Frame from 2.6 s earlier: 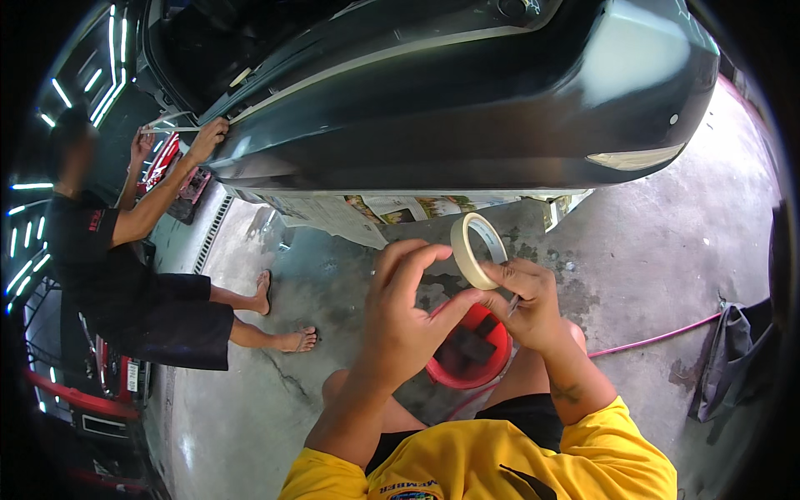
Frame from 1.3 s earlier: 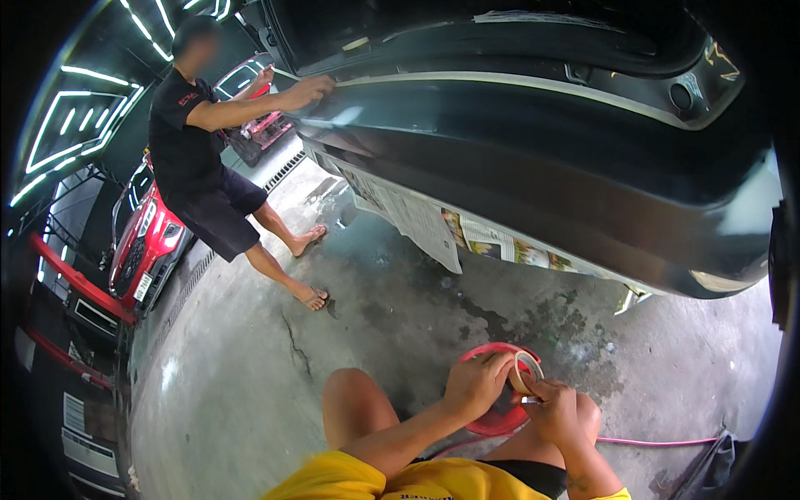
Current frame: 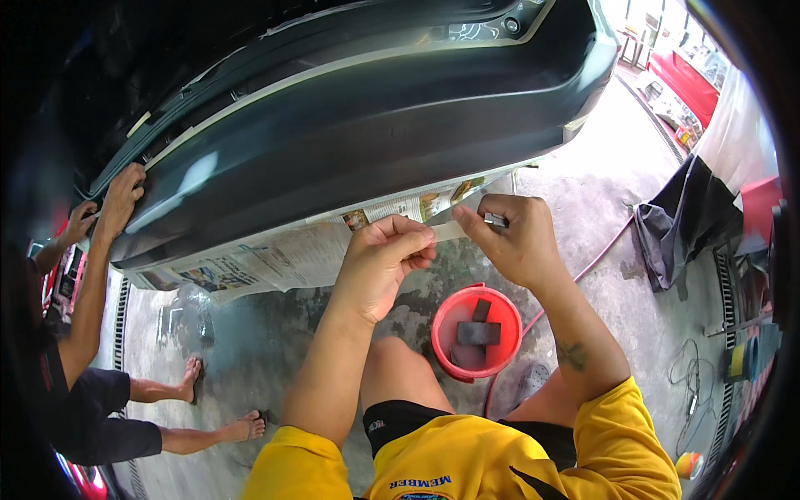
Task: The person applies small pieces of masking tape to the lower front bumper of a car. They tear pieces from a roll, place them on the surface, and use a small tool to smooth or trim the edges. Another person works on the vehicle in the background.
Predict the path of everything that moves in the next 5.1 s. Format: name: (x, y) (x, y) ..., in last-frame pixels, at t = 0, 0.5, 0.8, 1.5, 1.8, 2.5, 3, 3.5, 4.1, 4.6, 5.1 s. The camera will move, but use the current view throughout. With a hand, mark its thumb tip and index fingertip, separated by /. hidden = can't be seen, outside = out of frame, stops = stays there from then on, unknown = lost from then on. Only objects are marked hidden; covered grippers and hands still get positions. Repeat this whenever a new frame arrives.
roll of masking tape: hidden hidden (517, 246) (604, 211) (495, 155) (490, 142) (493, 144) (492, 144) (492, 146) (553, 210) (552, 215)
short strip of masking tape: (445, 231) (453, 244) (396, 225) (430, 205) (419, 168) (402, 136) (405, 128) (404, 127) (404, 131) (404, 132) (394, 134)
slim metal utility knife: (495, 220) (498, 233) (521, 265) (608, 219) (473, 176) (454, 154) (450, 148) (451, 147) (448, 151) (515, 186) (520, 188)
left hand: (427, 234)/(424, 233) (445, 248)/(440, 247) (381, 229)/(377, 231) (411, 206)/(399, 205) (406, 174)/(396, 172) (394, 142)/(385, 147) (394, 134)/(385, 141) (394, 132)/(383, 139) (395, 133)/(383, 140) (401, 130)/(381, 140) (389, 136)/(300, 139)
right hand: (465, 214)/(488, 229) (478, 219)/(490, 234) (548, 240)/(530, 242) (629, 197)/(605, 180) (438, 157)/(437, 158) (414, 141)/(425, 141) (415, 138)/(426, 137) (416, 134)/(426, 134) (416, 135)/(426, 137) (508, 190)/(513, 201) (516, 195)/(516, 206)

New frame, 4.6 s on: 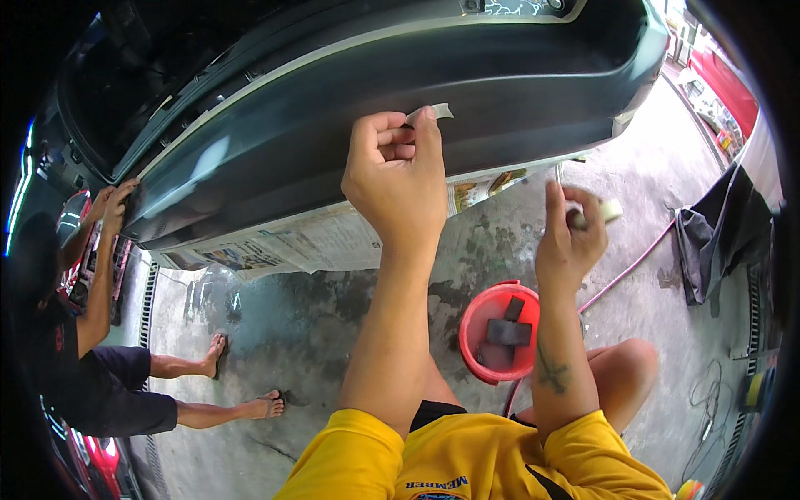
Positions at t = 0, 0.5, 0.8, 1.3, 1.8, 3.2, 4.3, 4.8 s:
roll of masking tape: (599, 212) (597, 216) (589, 209) (585, 211) (598, 199) (515, 40) hidden hidden
slim metal utility knife: (559, 181) (563, 183) (562, 183) (559, 187) (565, 173) (465, 86) (504, 109) (496, 117)
left hand: (429, 110)/(406, 121) (416, 117)/(312, 121) (437, 116)/(333, 86) (419, 119)/(280, 92) (414, 138)/(305, 89) (473, 343)/(452, 314) stops
right hand: (550, 185)/(555, 197) (559, 191)/(558, 203) (553, 185)/(552, 198) (550, 188)/(548, 202) (554, 166)/(561, 173) (435, 106)/(462, 84) (438, 105)/(462, 128) (440, 101)/(454, 129)

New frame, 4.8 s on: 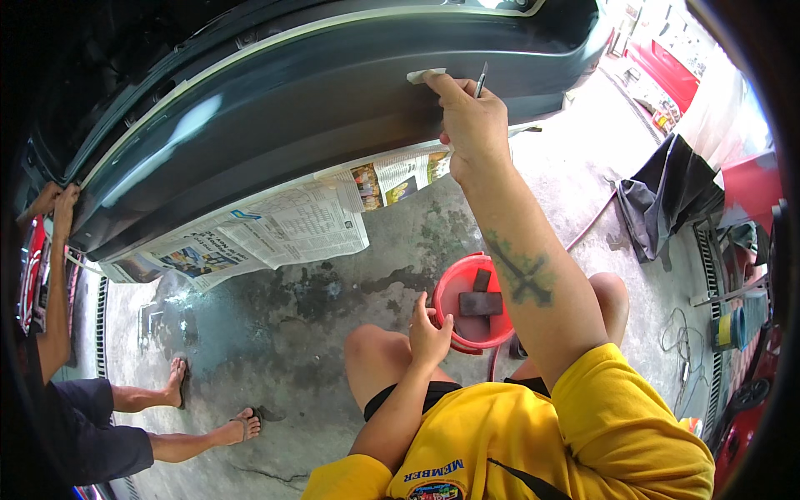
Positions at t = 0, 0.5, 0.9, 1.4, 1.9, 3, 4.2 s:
roll of masking tape: hidden hidden hidden hidden (508, 83) (494, 16) (536, 247)
slim metal utility knife: (480, 84) (481, 86) (481, 86) (483, 79) (484, 73) (441, 68) (527, 258)
left hand: (450, 317)/(423, 294) (451, 318)/(425, 295) (452, 317)/(427, 294) (452, 316)/(426, 293) (454, 315)/(429, 292) (456, 315)/(429, 291) (401, 83)/(398, 80)
right hand: (431, 70)/(442, 94) (430, 77)/(435, 93) (428, 72)/(440, 94) (427, 73)/(436, 88) (429, 78)/(442, 92) (436, 76)/(445, 57) (506, 263)/(512, 264)

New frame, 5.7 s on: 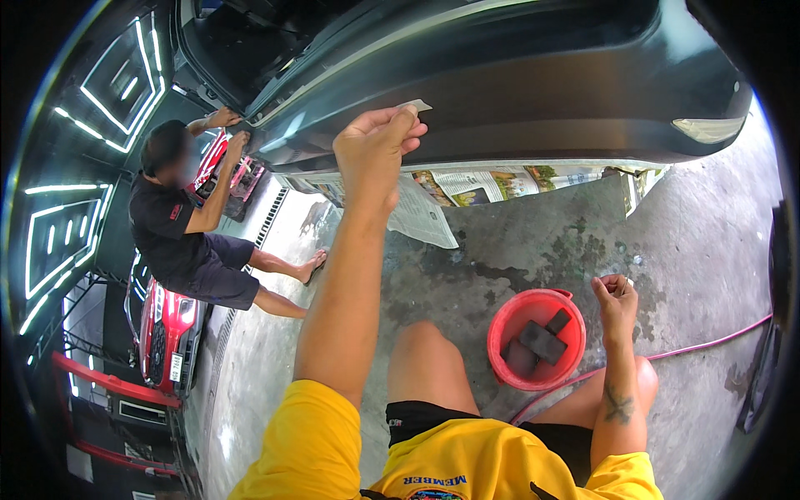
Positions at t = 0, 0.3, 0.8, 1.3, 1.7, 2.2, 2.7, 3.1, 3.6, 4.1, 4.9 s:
roll of masking tape: (626, 284) (623, 280) (620, 285) (621, 286) (618, 285) (619, 284) (620, 284) (617, 286) (619, 286) (617, 285) (508, 322)
left hand: (410, 108)/(407, 111) (407, 104)/(405, 108) (418, 109)/(411, 108) (420, 105)/(416, 105) (424, 106)/(417, 105) (415, 111)/(411, 108) (411, 117)/(409, 114) (426, 107)/(429, 108) (421, 103)/(426, 107) (418, 101)/(426, 107) (502, 296)/(511, 291)
right hand: (596, 279)/(599, 285) (592, 276)/(595, 282) (589, 281)/(592, 288) (590, 283)/(593, 289) (585, 283)/(588, 289) (587, 282)/(590, 288) (589, 280)/(590, 288) (587, 282)/(589, 288) (589, 281)/(591, 289) (586, 281)/(588, 287) (563, 293)/(536, 296)

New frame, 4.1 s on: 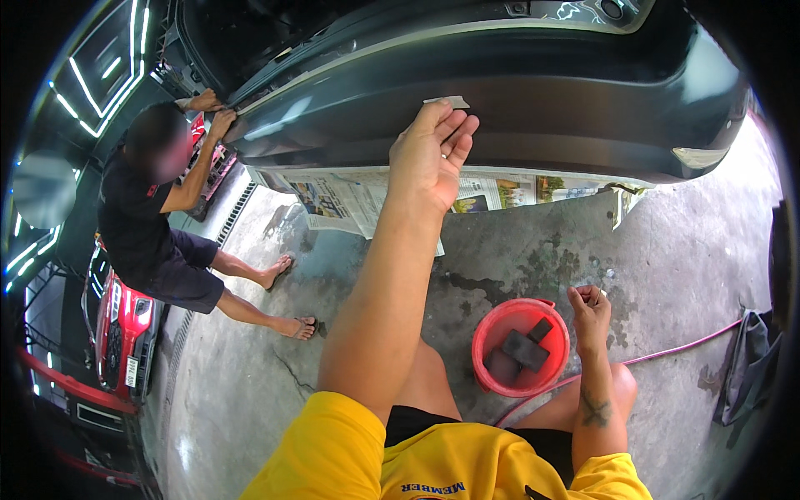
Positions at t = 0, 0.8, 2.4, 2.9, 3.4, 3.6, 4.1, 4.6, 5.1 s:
roll of masking tape: (601, 294) (499, 329) hidden hidden hidden hidden hidden (456, 312) (456, 313)
slim metal utility knife: hidden (539, 339) (515, 135) (516, 137) (516, 137) (515, 137) (514, 138) (511, 138) (507, 137)
left hand: (447, 100)/(449, 107) (494, 304)/(502, 299) (467, 282)/(471, 278) stops
right hand: (572, 290)/(573, 296) (559, 299)/(529, 303) (499, 113)/(488, 99) (499, 113)/(486, 99) (499, 113)/(485, 99) (499, 111)/(487, 100) (499, 114)/(486, 101) (498, 121)/(488, 106) (499, 127)/(492, 108)

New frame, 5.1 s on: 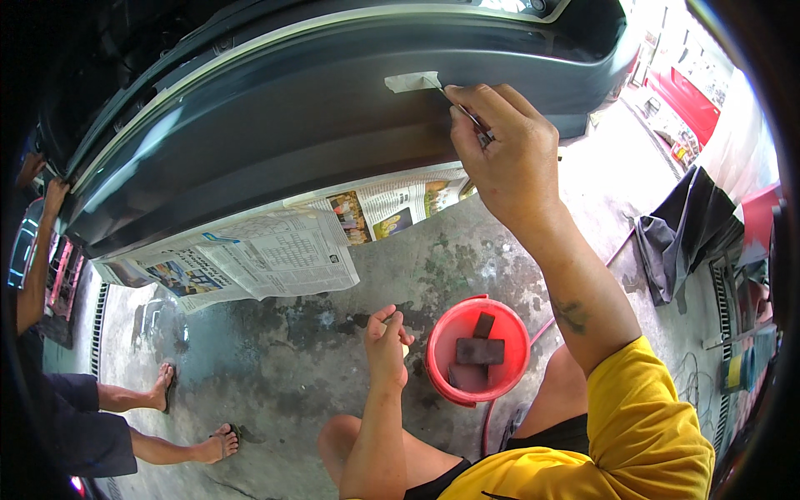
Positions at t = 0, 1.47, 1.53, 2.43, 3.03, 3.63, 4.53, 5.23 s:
slim metal utility knife: (475, 122) (430, 116) (430, 116) (420, 121) (391, 158) (381, 161) (433, 115) (416, 120)
right hand: (462, 112)/(454, 91) (423, 125)/(435, 117) (423, 125)/(435, 118) (411, 126)/(421, 122) (390, 121)/(405, 120) (384, 121)/(402, 119) (429, 128)/(433, 113) (415, 129)/(411, 118)

